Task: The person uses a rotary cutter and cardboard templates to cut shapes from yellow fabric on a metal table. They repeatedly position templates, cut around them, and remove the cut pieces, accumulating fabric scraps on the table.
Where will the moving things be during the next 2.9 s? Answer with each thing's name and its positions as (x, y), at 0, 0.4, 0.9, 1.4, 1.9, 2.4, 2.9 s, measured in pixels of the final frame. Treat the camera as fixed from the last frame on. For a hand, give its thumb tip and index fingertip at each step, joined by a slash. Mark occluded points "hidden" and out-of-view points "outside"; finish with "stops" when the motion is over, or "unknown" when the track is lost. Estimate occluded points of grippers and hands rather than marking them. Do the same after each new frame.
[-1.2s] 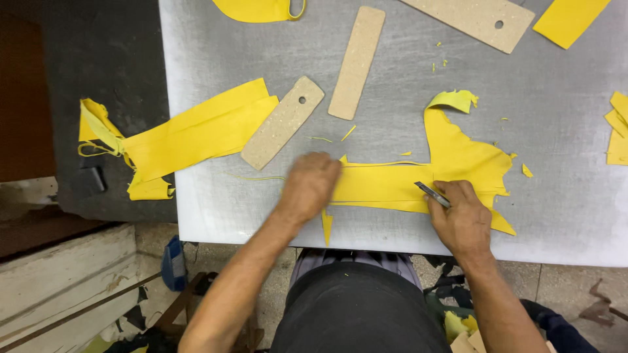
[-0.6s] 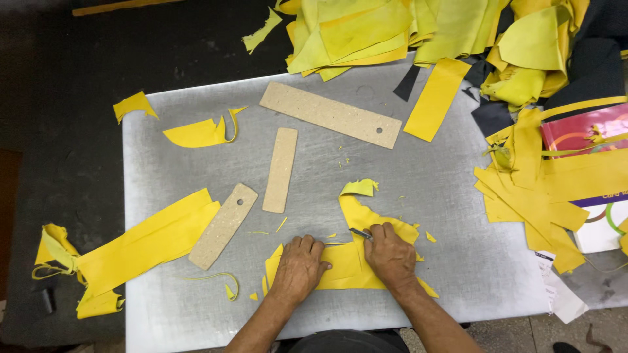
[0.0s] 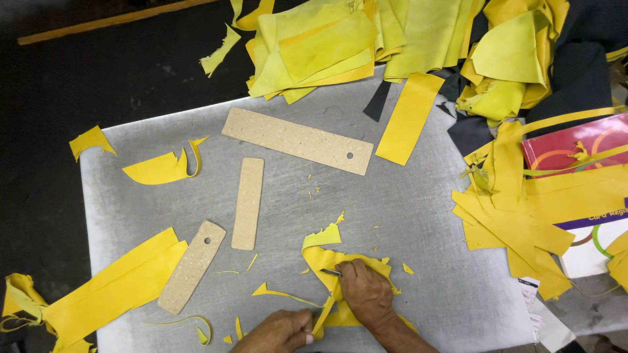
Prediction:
metal cutting knife: (333, 273) (342, 269) (345, 257) (326, 257) (351, 252) (350, 292) (359, 302)
rectangular yellow fabric strip: (322, 318) (324, 314) (337, 310) (333, 331) (332, 319) (337, 315) (336, 312)
jagged yellow fabric piece with curled tip: (343, 265) (342, 266) (342, 277) (361, 268) (344, 278) stops
left hand: (312, 339)/(303, 334) (315, 311)/(308, 307) (337, 300)/(320, 296) (340, 331)/(331, 342) (331, 303)/(318, 315) (337, 294)/(322, 307) (336, 297)/(323, 304)
right hand: (340, 271)/(345, 271) (350, 269)/(351, 265) (344, 260)/(346, 248) (337, 258)/(334, 252) (358, 268)/(354, 247) (358, 314)/(354, 295) (371, 327)/(365, 306)

